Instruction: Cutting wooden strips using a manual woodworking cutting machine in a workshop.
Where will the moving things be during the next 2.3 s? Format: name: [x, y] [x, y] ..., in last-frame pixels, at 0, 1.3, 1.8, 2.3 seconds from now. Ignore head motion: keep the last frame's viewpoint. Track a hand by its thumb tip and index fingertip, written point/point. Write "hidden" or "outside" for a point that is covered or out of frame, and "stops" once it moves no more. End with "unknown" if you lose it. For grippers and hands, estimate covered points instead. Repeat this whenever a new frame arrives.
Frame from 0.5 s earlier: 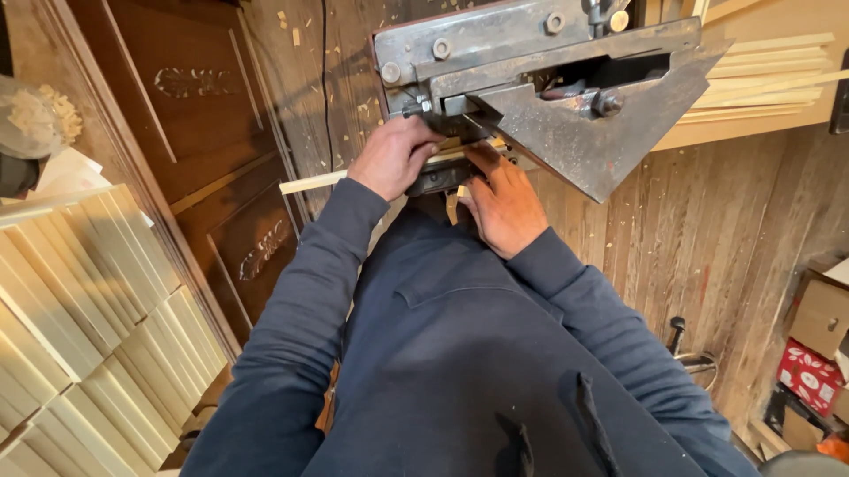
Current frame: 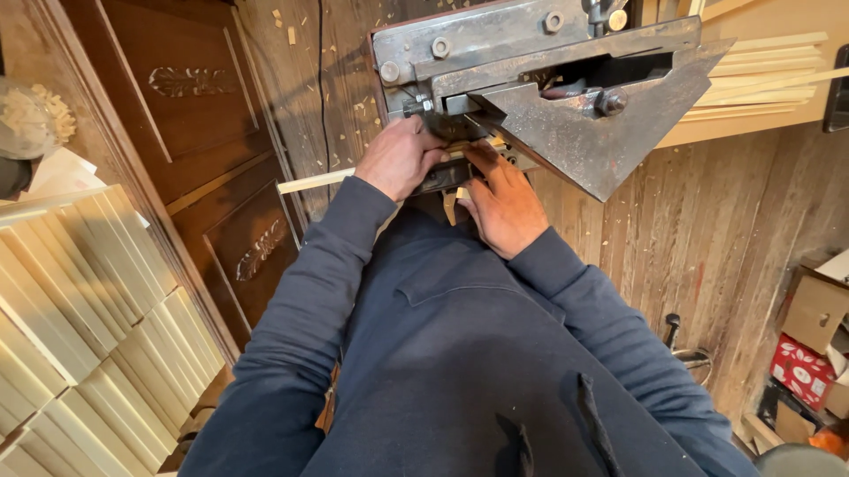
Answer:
left hand: [443, 156]/[440, 148] [438, 158]/[446, 144] [438, 151]/[441, 142] [410, 168]/[414, 155]
right hand: [462, 203]/[471, 185] [502, 217]/[508, 204] [448, 197]/[458, 176] [460, 191]/[472, 176]

